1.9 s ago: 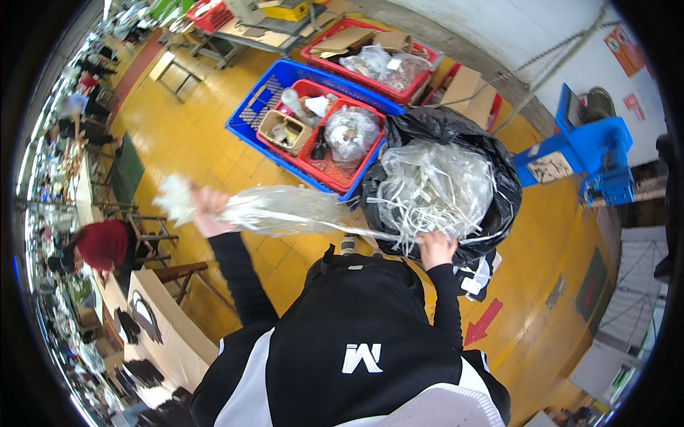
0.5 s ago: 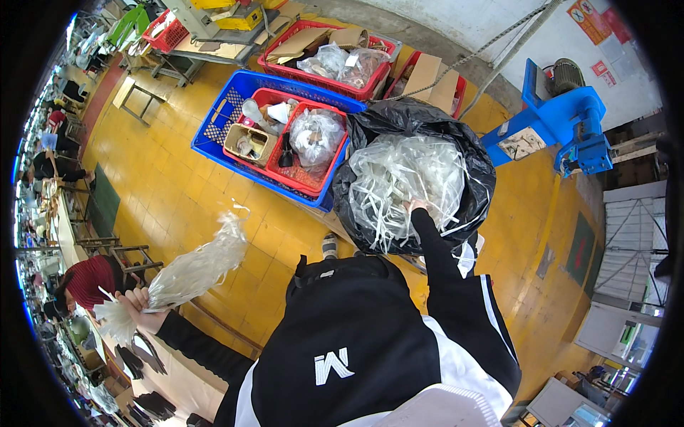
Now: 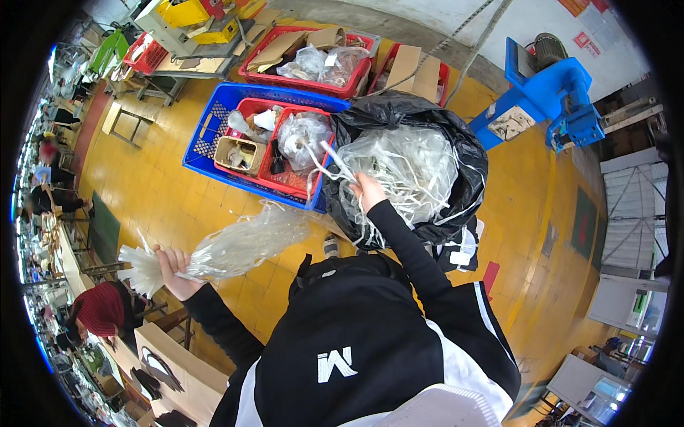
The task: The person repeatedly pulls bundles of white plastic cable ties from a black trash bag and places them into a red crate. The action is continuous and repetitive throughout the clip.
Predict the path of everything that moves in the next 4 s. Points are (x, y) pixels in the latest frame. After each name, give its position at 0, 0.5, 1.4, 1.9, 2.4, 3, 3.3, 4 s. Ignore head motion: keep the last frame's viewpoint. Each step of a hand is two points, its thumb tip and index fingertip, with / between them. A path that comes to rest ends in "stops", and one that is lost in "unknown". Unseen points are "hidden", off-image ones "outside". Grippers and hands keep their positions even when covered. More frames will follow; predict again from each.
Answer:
bundle of white plastic strips: (219, 254) (230, 267) (231, 264) (278, 227) (253, 251) (253, 231) (294, 216) (243, 226)
white plastic strip: hidden hidden (319, 177) (312, 219) hidden hidden hidden hidden
white plastic strip: hidden hidden hidden hidden hidden (388, 179) (326, 218) (302, 227)
left hand: (158, 253)/(159, 247) (177, 254)/(181, 247) (242, 256)/(252, 248) (299, 232)/(311, 223) (231, 231)/(242, 224) (271, 226)/(282, 222) (315, 220)/(324, 216) (202, 201)/(216, 190)
right hand: (355, 188)/(358, 180) (417, 208)/(405, 195) (332, 185)/(331, 182) (326, 227)/(320, 221) (444, 182)/(457, 170) (391, 177)/(387, 180) (338, 220)/(333, 224) (375, 239)/(376, 240)

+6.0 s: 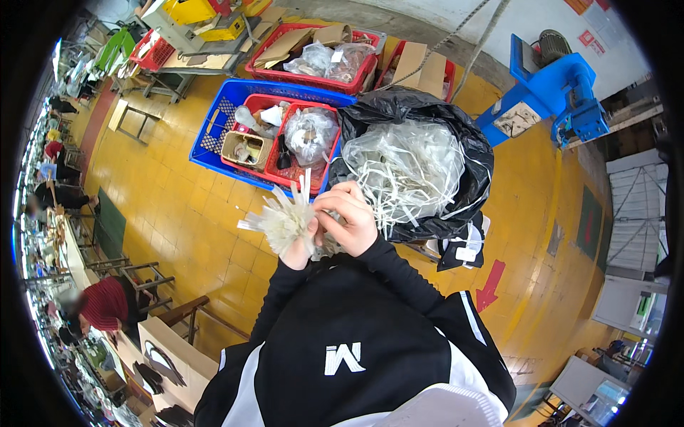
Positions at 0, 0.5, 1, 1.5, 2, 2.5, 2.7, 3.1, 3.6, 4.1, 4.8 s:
bundle of white plastic strips: (286, 221) (285, 217) (257, 214) (248, 217) (274, 214) (267, 211) (269, 209) (265, 213) (279, 209) (295, 201) (249, 221)
white plastic strip: hidden hidden hidden (384, 170) (309, 197) (291, 191) (295, 189) (291, 195) hidden hidden hidden
white plastic strip: hidden hidden hidden hidden hidden hidden hidden (385, 164) (354, 171) (333, 186) (315, 224)
left hand: (313, 218)/(318, 218) (310, 215)/(308, 195) (276, 211)/(283, 207) (260, 206)/(275, 214) (293, 210)/(306, 218) (283, 203)/(294, 211) (286, 203)/(296, 210) (282, 208)/(292, 216) (298, 209)/(308, 209) (315, 200)/(332, 204) (217, 194)/(225, 180)
right hand: (326, 212)/(322, 204) (322, 239)/(315, 221) (436, 177)/(437, 175) (384, 184)/(383, 176) (342, 205)/(332, 191) (466, 176)/(465, 169) (405, 187)/(401, 181) (384, 167)/(385, 164) (372, 176)/(368, 169) (420, 173)/(412, 161) (413, 238)/(415, 240)

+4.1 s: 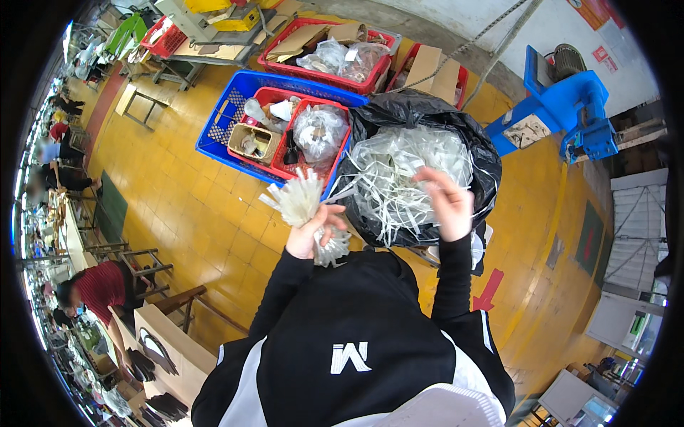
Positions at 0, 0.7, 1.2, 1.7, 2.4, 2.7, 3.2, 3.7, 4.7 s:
bundle of white plastic strips: (302, 205) (255, 222) (228, 204) (216, 221) (225, 251) (281, 220) (233, 213) (234, 211) (140, 299)
white plastic strip: (342, 192) (321, 228) (340, 235) (341, 228) hidden hidden hidden hidden hidden
white plastic strip: hidden hidden hidden hidden (339, 183) (324, 187) (329, 202) (354, 210) (269, 225)
left hand: (323, 206)/(340, 210) (223, 193)/(232, 179) (213, 187)/(216, 176) (163, 214)/(166, 209) (208, 245)/(210, 232) (296, 211)/(315, 210) (187, 190)/(195, 189) (193, 194)/(201, 193) (102, 316)/(101, 311)
right hand: (431, 185)/(423, 172) (416, 247)/(418, 249) (460, 285)/(461, 288) (426, 249)/(429, 246) (348, 196)/(343, 191) (326, 241)/(325, 237) (473, 220)/(475, 212) (523, 226)/(528, 221) (409, 188)/(414, 182)

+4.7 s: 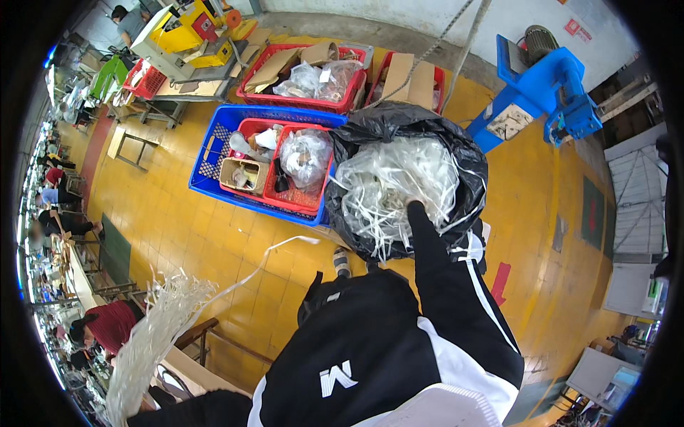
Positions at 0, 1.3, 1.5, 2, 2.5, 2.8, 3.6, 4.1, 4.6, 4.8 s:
bundle of white plastic strips: (152, 336) (261, 255) (263, 250) (268, 248) (291, 232) (294, 221) (254, 245) (281, 244) (238, 243) (232, 238)
white plastic strip: hidden hidden hidden (390, 183) (328, 224) (335, 240) (386, 234) (313, 240) (332, 250) (330, 243)
left hand: (117, 354)/(116, 350) (249, 243)/(250, 247) (266, 243)/(266, 254) (277, 244)/(283, 248) (312, 235)/(323, 220) (309, 225)/(317, 218) (233, 218)/(236, 208) (300, 242)/(320, 225) (214, 216)/(226, 204) (204, 212)/(217, 203)
right hand: (400, 200)/(405, 193) (412, 210)/(419, 192) (422, 207)/(423, 200) (385, 187)/(390, 189) (337, 244)/(339, 241) (354, 250)/(357, 245) (565, 223)/(555, 235) (336, 229)/(331, 235) (420, 269)/(426, 271) (437, 280)/(441, 284)

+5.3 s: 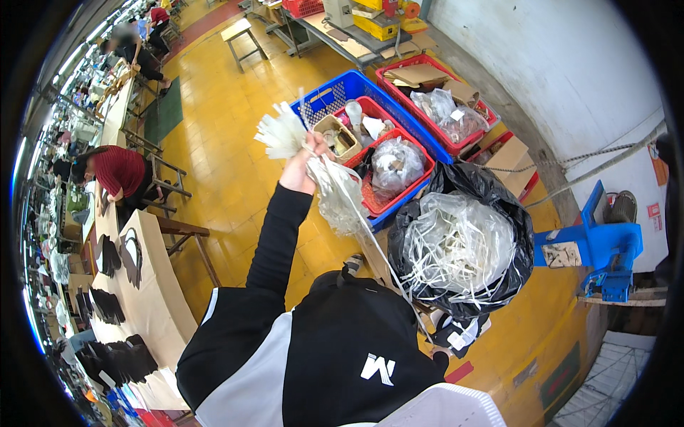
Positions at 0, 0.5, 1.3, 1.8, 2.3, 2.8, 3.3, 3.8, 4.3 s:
bundle of white plastic strips: (323, 176) (217, 193) (331, 212) (331, 210) (221, 203) (320, 204) (285, 187) (201, 204) (334, 209)
white plastic strip: hidden hidden hidden hidden (457, 235) (376, 213) (383, 211) hidden hidden
white plastic strip: hidden hidden hidden hidden hidden hidden hidden (450, 234) (416, 234)
left hand: (311, 137)/(318, 141) (88, 207)/(100, 200) (352, 220)/(361, 204) (343, 222)/(350, 214) (95, 232)/(103, 222) (357, 214)/(365, 200) (221, 151)/(222, 146) (96, 197)/(97, 198) (371, 232)/(381, 234)
right hand: (432, 344)/(433, 350) (431, 289)/(429, 286) (363, 243)/(363, 214) (375, 252)/(375, 223) (458, 241)/(458, 238) (392, 229)/(391, 218) (430, 238)/(437, 227) (451, 237)/(453, 233) (420, 238)/(421, 236)

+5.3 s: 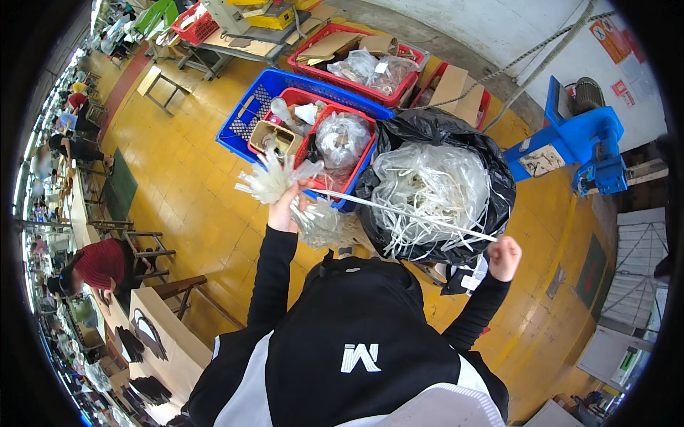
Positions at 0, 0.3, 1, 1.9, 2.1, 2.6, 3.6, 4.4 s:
bundle of white plastic strips: (294, 197) (315, 200) (258, 196) (205, 251) (265, 222) (320, 229) (310, 214) (332, 209)
white plastic strip: (404, 213) (439, 217) (396, 262) (280, 271) hidden hidden hidden hidden
left hand: (294, 182)/(303, 181) (297, 173)/(305, 175) (223, 172)/(224, 168) (138, 255)/(143, 249) (280, 236)/(289, 227) (336, 240)/(349, 244) (328, 219)/(340, 207) (345, 214)/(359, 208)
right hand: (503, 239)/(496, 248) (564, 263)/(553, 271) (578, 344)/(582, 338) (331, 265)/(323, 251) (354, 221)/(348, 202) (362, 220)/(358, 217) (376, 216)/(367, 204) (354, 226)/(341, 214)

